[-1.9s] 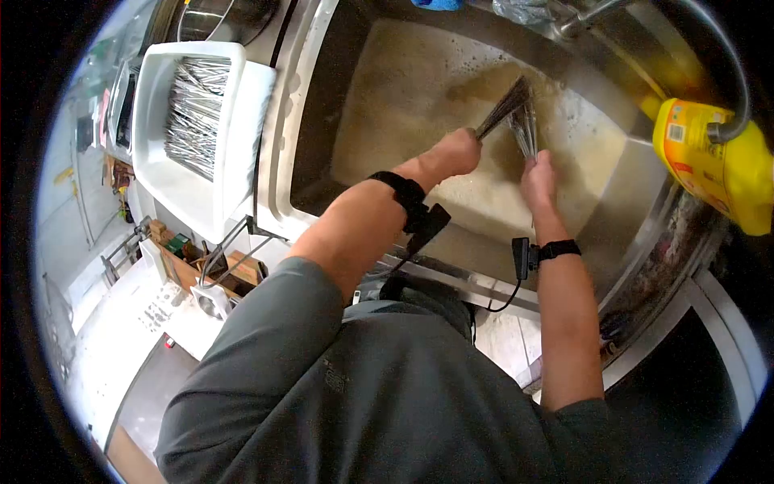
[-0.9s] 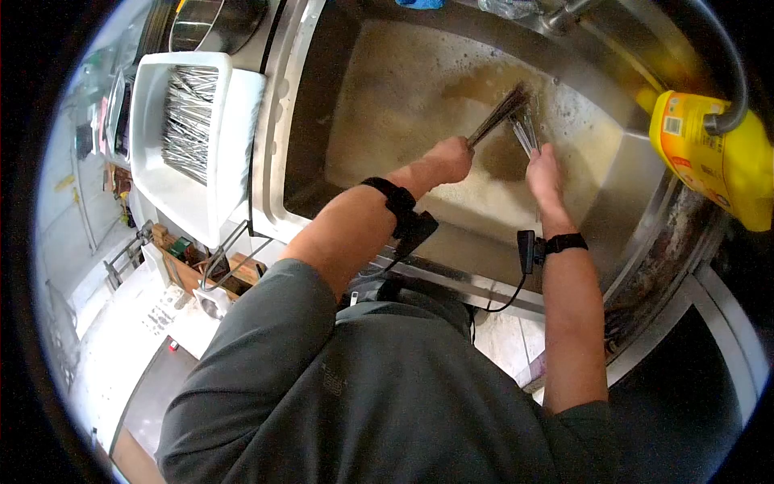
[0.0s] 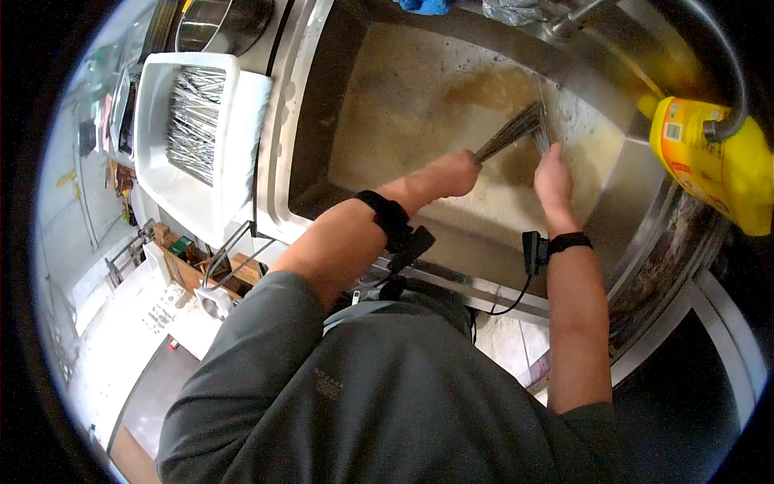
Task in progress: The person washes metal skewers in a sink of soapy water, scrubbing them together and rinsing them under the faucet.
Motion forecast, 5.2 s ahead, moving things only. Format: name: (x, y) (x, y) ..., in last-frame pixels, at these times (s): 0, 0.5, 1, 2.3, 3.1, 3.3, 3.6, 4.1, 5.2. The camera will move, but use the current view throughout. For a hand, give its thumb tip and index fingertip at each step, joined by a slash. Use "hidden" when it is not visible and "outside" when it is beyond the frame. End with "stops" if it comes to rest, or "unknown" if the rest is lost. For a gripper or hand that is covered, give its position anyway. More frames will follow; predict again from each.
bundle of metal skewers: (496, 143) (499, 149) (483, 132) (491, 132) (489, 125) (486, 125) (482, 129) (484, 125) (490, 122)
bundle of metal skewers: (544, 138) (545, 139) (551, 148) (551, 130) (561, 146) (546, 148) (535, 141) (546, 142) (554, 130)
left hand: (476, 168)/(465, 172) (476, 176)/(468, 182) (477, 168)/(468, 171) (465, 161)/(459, 161) (467, 151)/(457, 155) (467, 147)/(458, 150) (469, 149)/(463, 145) (464, 150)/(461, 138) (470, 142)/(460, 141)
right hand: (548, 150)/(553, 148) (545, 150)/(548, 151) (554, 162)/(557, 160) (562, 155)/(564, 139) (569, 176)/(572, 172) (554, 177)/(556, 180) (545, 165)/(547, 169) (560, 169)/(562, 173) (564, 161)/(567, 163)

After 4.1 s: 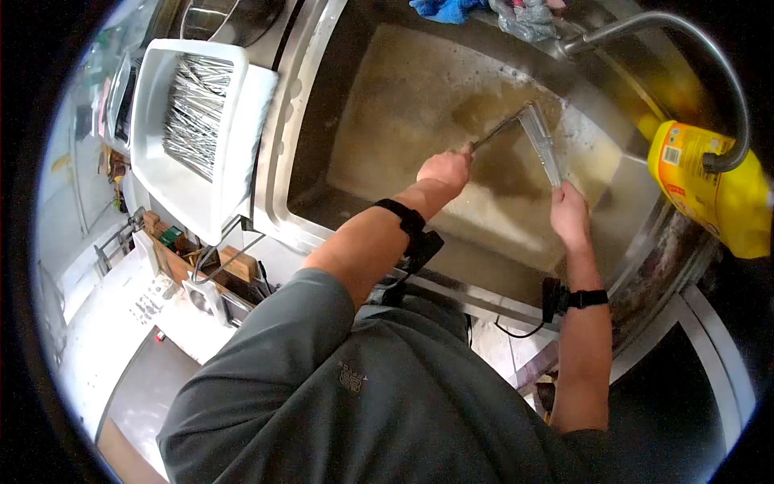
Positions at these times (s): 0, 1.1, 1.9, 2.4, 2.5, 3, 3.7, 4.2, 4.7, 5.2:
bundle of metal skewers: (547, 156) (556, 146) (565, 136) (553, 140) (549, 141) (551, 143) (547, 142) (539, 140) (540, 137) (534, 139)
right hand: (559, 184)/(560, 187) (564, 177)/(566, 179) (580, 162)/(586, 168) (566, 163)/(574, 173) (561, 165)/(568, 176) (559, 167)/(562, 181) (551, 166)/(556, 185) (550, 160)/(551, 182) (561, 159)/(552, 180) (545, 158)/(542, 185)

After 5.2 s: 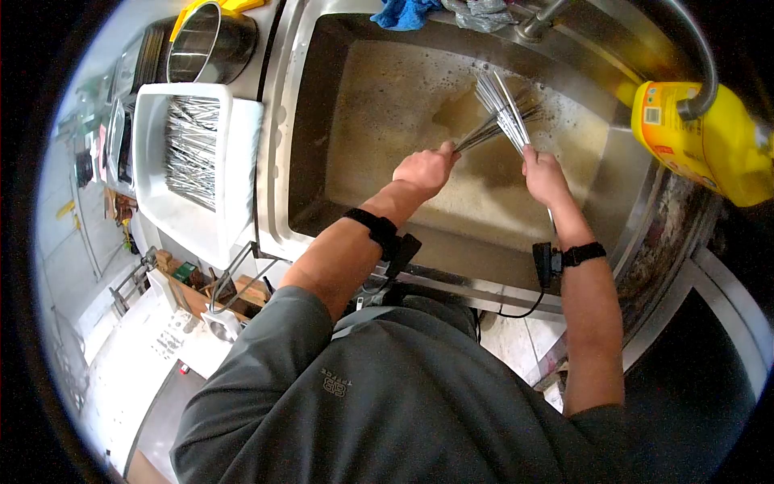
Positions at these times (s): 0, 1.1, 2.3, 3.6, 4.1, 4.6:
bundle of metal skewers: (513, 126) (540, 124) (511, 141) (532, 129) (509, 129) (508, 121)
left hand: (457, 152)/(444, 151) (454, 155)/(440, 155) (461, 161)/(448, 158) (454, 143)/(443, 145) (464, 147)/(456, 149) (468, 152)/(462, 155)
right hand: (526, 142)/(529, 169) (552, 143)/(556, 157) (525, 158)/(530, 173) (538, 148)/(543, 162) (523, 146)/(527, 153) (521, 132)/(529, 146)

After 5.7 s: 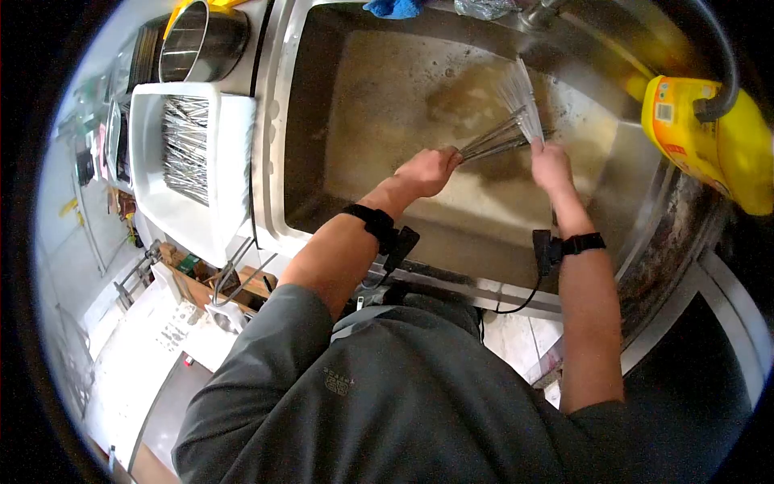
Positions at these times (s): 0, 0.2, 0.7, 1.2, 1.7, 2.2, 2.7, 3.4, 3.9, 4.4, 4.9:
bundle of metal skewers: (484, 146) (481, 144) (471, 128) (482, 137) (478, 143) (500, 159) (465, 138) (465, 142) (475, 147) stops
bundle of metal skewers: (530, 121) (502, 131) (553, 146) (556, 167) (525, 148) (504, 157) (470, 139) (468, 141) (482, 147) (485, 147) (489, 148)
left hand: (460, 155)/(453, 155) (464, 151)/(455, 155) (458, 141)/(455, 141) (480, 156)/(481, 156) (489, 162)/(484, 158) (493, 204)/(482, 177) (478, 159)/(491, 143) (473, 151)/(469, 159) (483, 134)/(486, 141) (484, 150)/(486, 148) (486, 145)/(489, 141)
right hand: (533, 134)/(536, 150) (517, 146)/(522, 159) (547, 160)/(549, 166) (551, 178)/(551, 183) (516, 151)/(523, 157) (485, 156)/(488, 160) (480, 163)/(483, 152) (496, 136)/(512, 114) (487, 122)/(474, 129) (487, 124)/(482, 124) (490, 128)/(483, 129)

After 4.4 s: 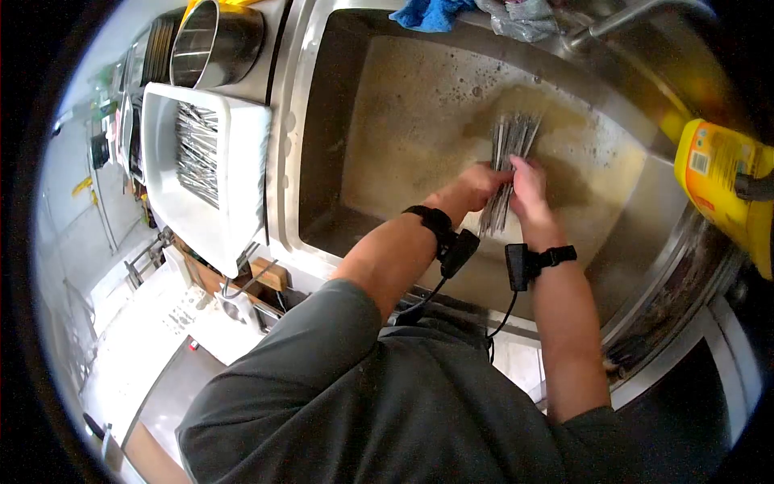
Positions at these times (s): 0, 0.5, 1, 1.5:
bundle of metal skewers: (501, 173) (501, 174) (491, 167) (492, 154)
bundle of metal skewers: (510, 173) (514, 175) (528, 175) (563, 168)
left hand: (509, 176)/(511, 172) (512, 173)/(515, 168) (509, 166)/(509, 171) (502, 160)/(498, 165)
right hand: (515, 150)/(510, 149) (518, 154)/(509, 154) (520, 164)/(522, 164) (561, 180)/(566, 183)

